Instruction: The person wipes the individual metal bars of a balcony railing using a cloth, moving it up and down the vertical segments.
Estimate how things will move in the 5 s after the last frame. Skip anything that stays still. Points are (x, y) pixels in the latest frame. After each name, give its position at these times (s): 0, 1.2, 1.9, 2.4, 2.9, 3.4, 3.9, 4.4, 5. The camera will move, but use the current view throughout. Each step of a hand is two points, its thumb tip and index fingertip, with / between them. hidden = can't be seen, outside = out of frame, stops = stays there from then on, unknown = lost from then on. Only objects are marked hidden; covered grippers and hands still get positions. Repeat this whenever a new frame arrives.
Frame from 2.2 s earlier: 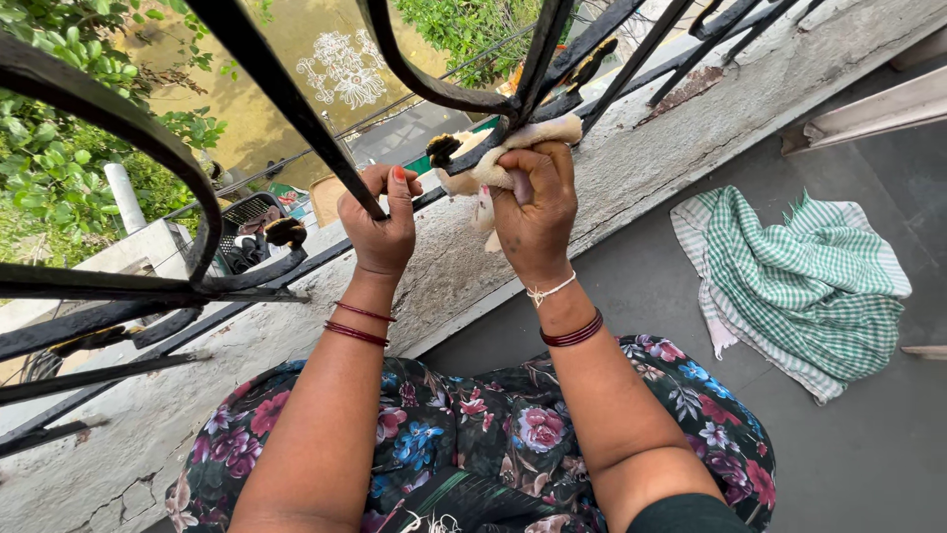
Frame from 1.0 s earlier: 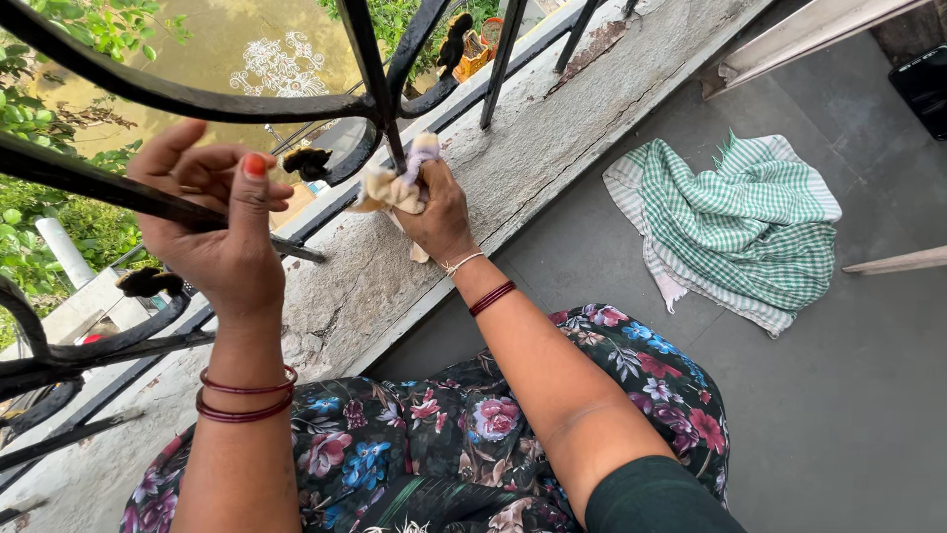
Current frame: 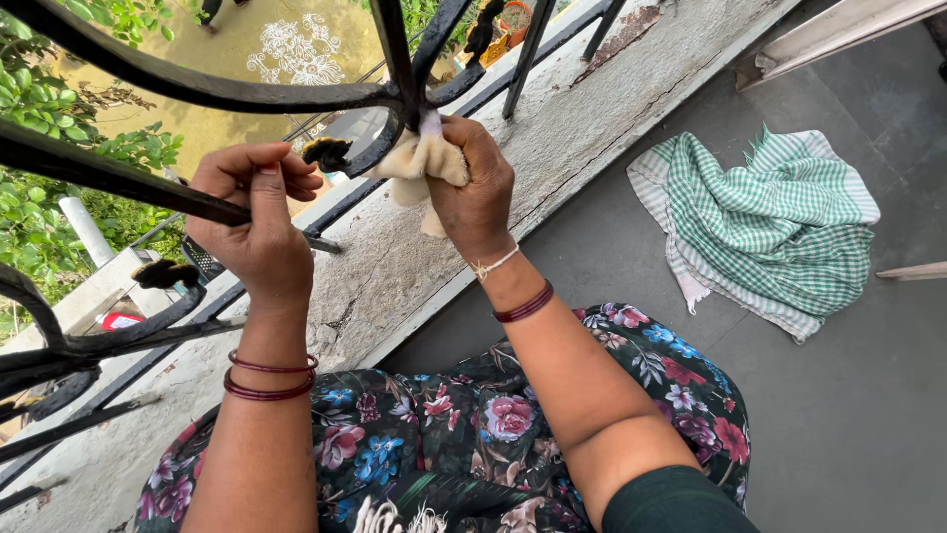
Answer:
small cream cleaning cloth: (422, 163) (411, 171) (420, 164) (420, 156) (344, 211) (1, 179) (67, 94) (226, 122) (184, 207)
left hand: (268, 158)/(276, 154) (277, 170)/(291, 173) (282, 171)/(294, 171) (285, 189)/(297, 187) (297, 185)/(297, 177) (280, 173)/(288, 155) (327, 181)/(299, 163) (315, 172)/(266, 116) (344, 224)/(310, 189)
right hand: (419, 147)/(435, 129) (405, 171)/(427, 156) (405, 160)/(428, 150) (412, 155)/(429, 143) (356, 224)/(371, 208) (58, 214)/(20, 128) (7, 78)/(4, 5) (183, 79)/(197, 32) (124, 200)/(151, 136)

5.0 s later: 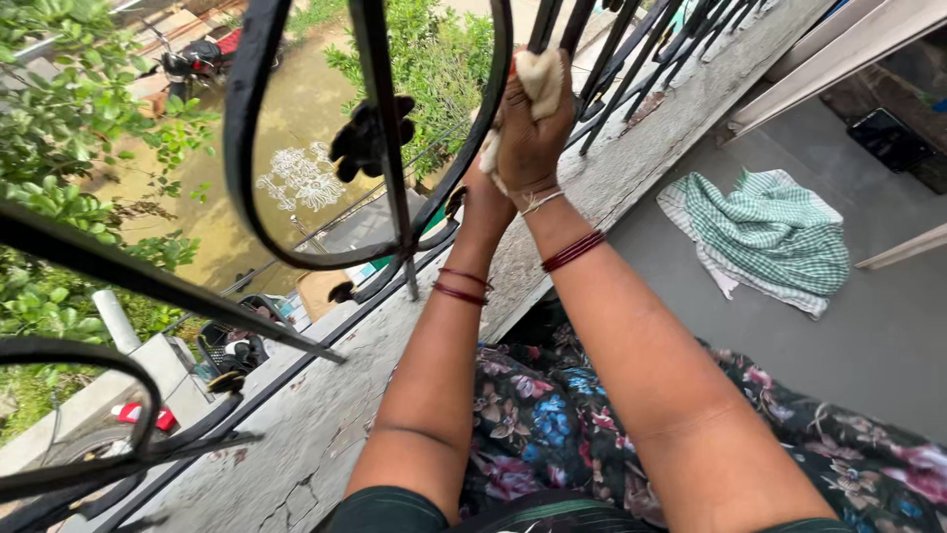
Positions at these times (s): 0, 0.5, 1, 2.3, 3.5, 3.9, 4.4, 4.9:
small cream cleaning cloth: (533, 89) (545, 88) (531, 116) (709, 235) (623, 281) (652, 187) (615, 133) (577, 156)
green and white checked towel: (759, 237) (759, 237) (759, 237) (761, 234) (466, 222) (552, 230) (547, 194) (547, 194)
left hand: (531, 161)/(513, 134) (522, 159)/(515, 137) (506, 152)/(499, 135) (692, 324)/(683, 308) (564, 255)/(561, 189) (604, 181)/(616, 147) (589, 196)/(584, 185) (562, 185)/(559, 162)
right hand: (513, 76)/(525, 48) (521, 75)/(530, 67) (505, 100)/(518, 92) (701, 234)/(727, 214) (599, 300)/(568, 225) (664, 179)/(665, 162) (652, 129)/(632, 123) (586, 141)/(596, 121)

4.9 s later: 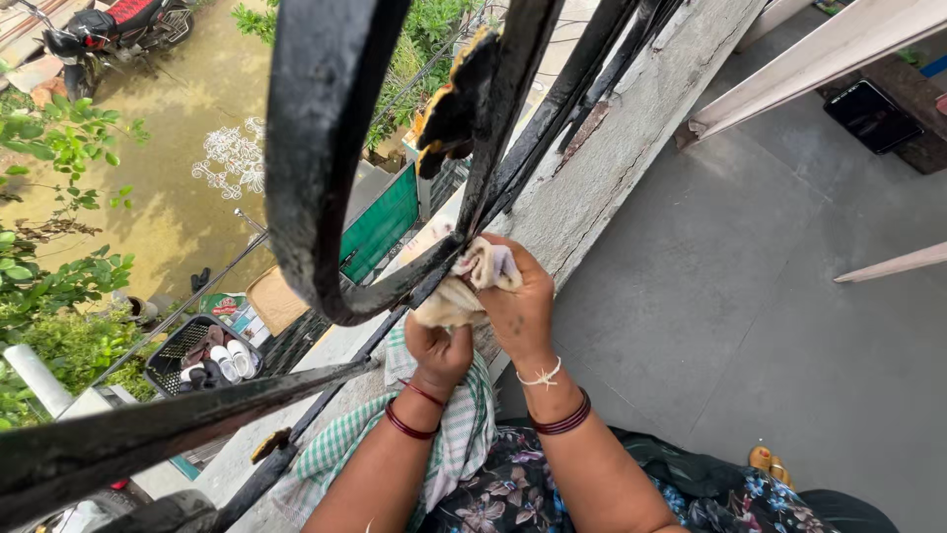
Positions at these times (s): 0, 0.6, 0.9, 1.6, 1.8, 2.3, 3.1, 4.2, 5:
small cream cleaning cloth: (468, 284) (492, 268) (482, 254) (482, 253) (474, 250) (473, 286) (456, 276) (475, 289) (472, 319)
left hand: (461, 312)/(449, 292) (463, 325)/(403, 292) (457, 341)/(386, 257) (484, 324)/(413, 264) (463, 312)/(400, 265) (467, 304)/(450, 266) (457, 301)/(410, 249) (465, 328)/(426, 278) (450, 334)/(459, 318)
right hand: (471, 272)/(479, 242) (497, 262)/(507, 235) (525, 256)/(502, 216) (476, 261)/(463, 238) (480, 252)/(474, 245) (502, 270)/(483, 260) (462, 270)/(456, 236) (469, 292)/(470, 275) (466, 294)/(466, 277)

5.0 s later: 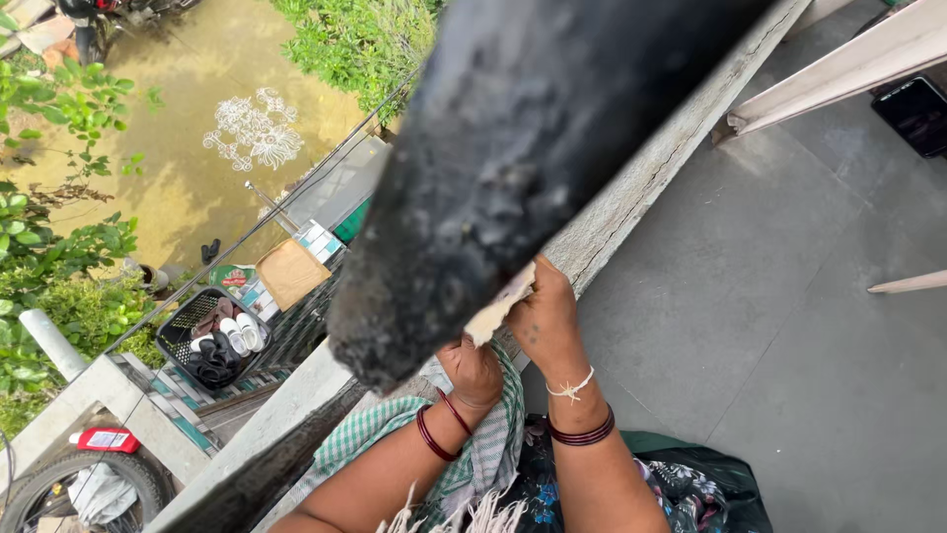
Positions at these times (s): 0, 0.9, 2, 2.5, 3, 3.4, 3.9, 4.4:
small cream cleaning cloth: (497, 306) (511, 265) (618, 284) (508, 256) (504, 260) (501, 249) (515, 250) (530, 269)
left hand: (471, 320)/(479, 304) (491, 280)/(485, 298) (467, 274)/(460, 255) (462, 266)/(470, 246) (445, 263)/(463, 251) (440, 263)/(455, 249) (446, 278)/(461, 255) (461, 269)/(476, 255)
right hand: (496, 280)/(496, 263) (521, 263)/(515, 243) (719, 278)/(681, 231) (489, 282)/(501, 258) (485, 273)/(504, 250) (471, 272)/(485, 246) (497, 264)/(508, 250) (495, 291)/(509, 272)

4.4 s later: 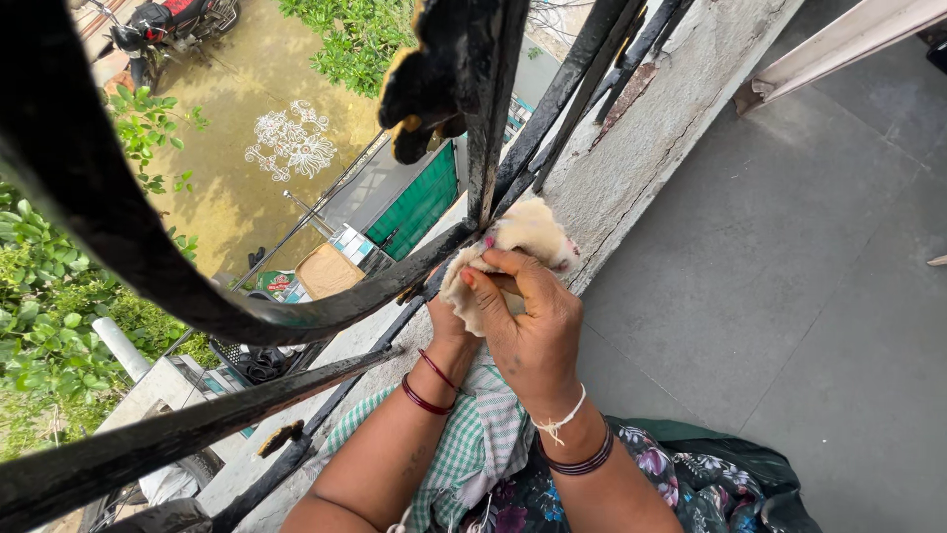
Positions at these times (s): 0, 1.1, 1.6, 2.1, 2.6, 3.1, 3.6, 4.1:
small cream cleaning cloth: (511, 259) (499, 241) (489, 258) (469, 271) (462, 279) (460, 283) (465, 287) (470, 259)
left hand: (463, 266)/(477, 251) (454, 265)/(464, 252) (450, 266)/(474, 257) (467, 262)/(485, 250) (470, 263)/(484, 246) (473, 266)/(480, 245) (482, 263)/(491, 239) (451, 276)/(477, 249)
right hand: (477, 283)/(490, 264) (468, 272)/(480, 267) (475, 274)/(490, 272) (469, 276)/(484, 258) (482, 265)/(488, 238) (481, 264)/(483, 240) (498, 255)/(487, 234) (416, 308)/(452, 258)

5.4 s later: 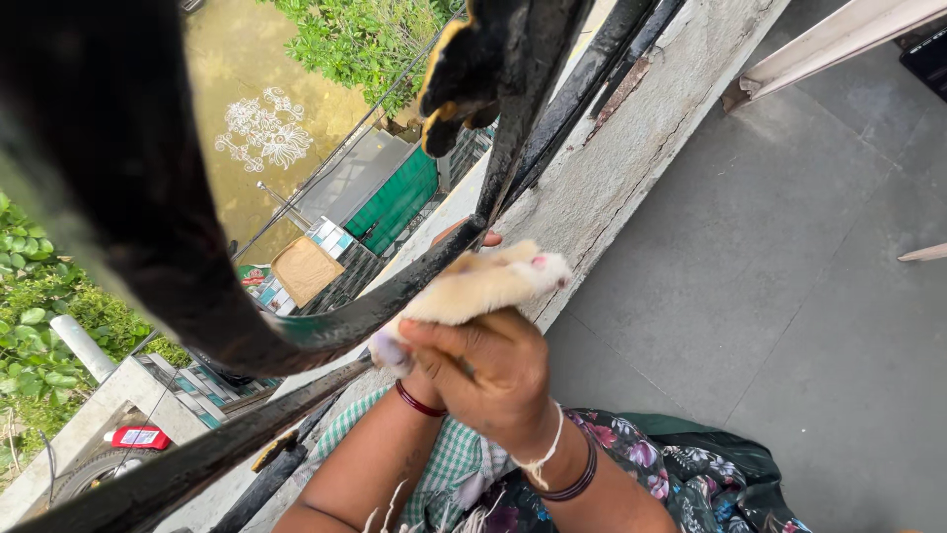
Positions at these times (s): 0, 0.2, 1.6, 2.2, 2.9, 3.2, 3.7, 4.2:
small cream cleaning cloth: (471, 290) (459, 283) (540, 208) (560, 189) (582, 161) (535, 224) (517, 234) (514, 241)
left hand: (450, 282)/(496, 247) (437, 285)/(475, 256) (458, 252)/(464, 236) (541, 354)/(517, 305) (507, 296)/(460, 249) (510, 297)/(467, 255) (511, 298)/(468, 257) (502, 299)/(464, 258)
right hand: (415, 340)/(416, 324) (438, 308)/(442, 290) (534, 243)/(564, 167) (537, 268)/(558, 180) (523, 256)/(548, 170) (525, 247)/(534, 230) (516, 235)/(515, 210) (498, 266)/(512, 234)

